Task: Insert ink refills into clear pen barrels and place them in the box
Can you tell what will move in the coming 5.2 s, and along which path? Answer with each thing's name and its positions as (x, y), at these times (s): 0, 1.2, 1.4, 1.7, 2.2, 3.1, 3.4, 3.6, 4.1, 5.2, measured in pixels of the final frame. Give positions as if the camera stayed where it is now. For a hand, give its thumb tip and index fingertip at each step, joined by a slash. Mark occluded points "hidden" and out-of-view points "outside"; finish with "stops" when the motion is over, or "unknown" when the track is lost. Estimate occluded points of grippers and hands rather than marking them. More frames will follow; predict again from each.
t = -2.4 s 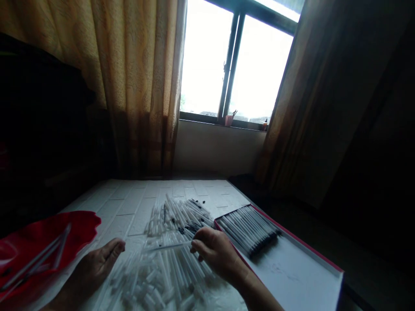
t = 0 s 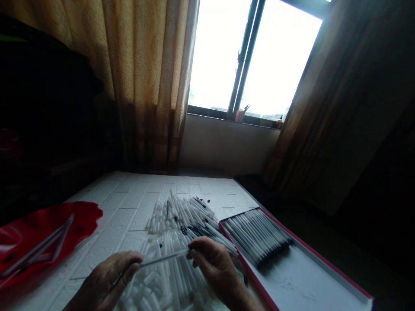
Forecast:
clear pen barrel: (163, 258) (165, 260) (165, 260) (164, 259) (164, 260) (166, 259) (165, 261) (162, 253) (157, 244) (162, 293)
thin black ink refill: hidden hidden hidden hidden hidden hidden hidden (184, 245) (206, 221) hidden
left hand: (137, 271)/(143, 262) (140, 269)/(145, 261) (139, 271)/(143, 263) (140, 269)/(145, 262) (138, 271)/(144, 264) (139, 271)/(144, 265) (140, 270)/(145, 264) (137, 266)/(142, 259) (135, 257)/(138, 253) (146, 300)/(152, 287)
right hand: (188, 251)/(185, 252) (190, 247)/(191, 264) (191, 254)/(187, 255) (191, 251)/(187, 252) (193, 256)/(188, 255) (195, 246)/(190, 257) (191, 253)/(189, 268) (206, 234)/(204, 243) (226, 220)/(222, 226) (171, 306)/(169, 298)

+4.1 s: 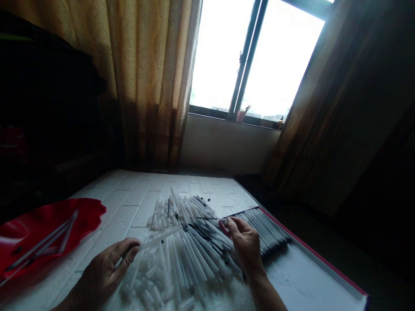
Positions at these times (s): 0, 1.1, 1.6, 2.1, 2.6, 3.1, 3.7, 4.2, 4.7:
clear pen barrel: (159, 239) (164, 285) (164, 285) (198, 251) hidden hidden hidden hidden hidden
left hand: (139, 251)/(141, 248) (150, 291)/(155, 279) (149, 288)/(141, 294) (128, 240)/(112, 266) (129, 237)/(129, 237) (132, 241)/(133, 241) (132, 243)/(136, 243) (132, 244)/(136, 240) (133, 243)/(136, 240)
right hand: (227, 217)/(222, 224) (173, 298)/(170, 291) (178, 295)/(179, 294) (196, 257)/(196, 269) (199, 256)/(187, 242) (186, 261)/(177, 244) (180, 266)/(172, 259) (202, 241)/(194, 240) (257, 234)/(250, 233)

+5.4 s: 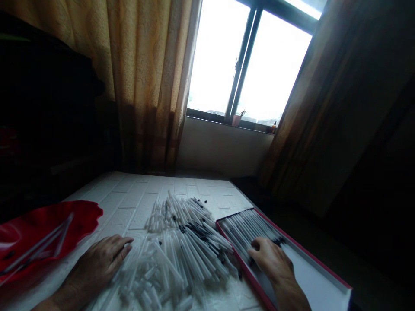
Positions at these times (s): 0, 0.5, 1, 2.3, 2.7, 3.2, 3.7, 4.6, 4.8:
clear pen with black tip: hidden hidden (225, 216) (168, 257) (168, 258) stops
left hand: (130, 247)/(133, 243) (129, 247)/(133, 242) (129, 248)/(133, 243) (141, 266)/(148, 260) (140, 267)/(147, 262) (139, 268)/(145, 266) stops
right hand: (254, 249)/(251, 247) (255, 244)/(249, 252) (234, 226)/(229, 226) (192, 249)/(189, 264) (190, 251)/(188, 263) (190, 256)/(186, 253) (190, 253)/(188, 263) (192, 259)/(188, 261) (192, 259)/(186, 258)

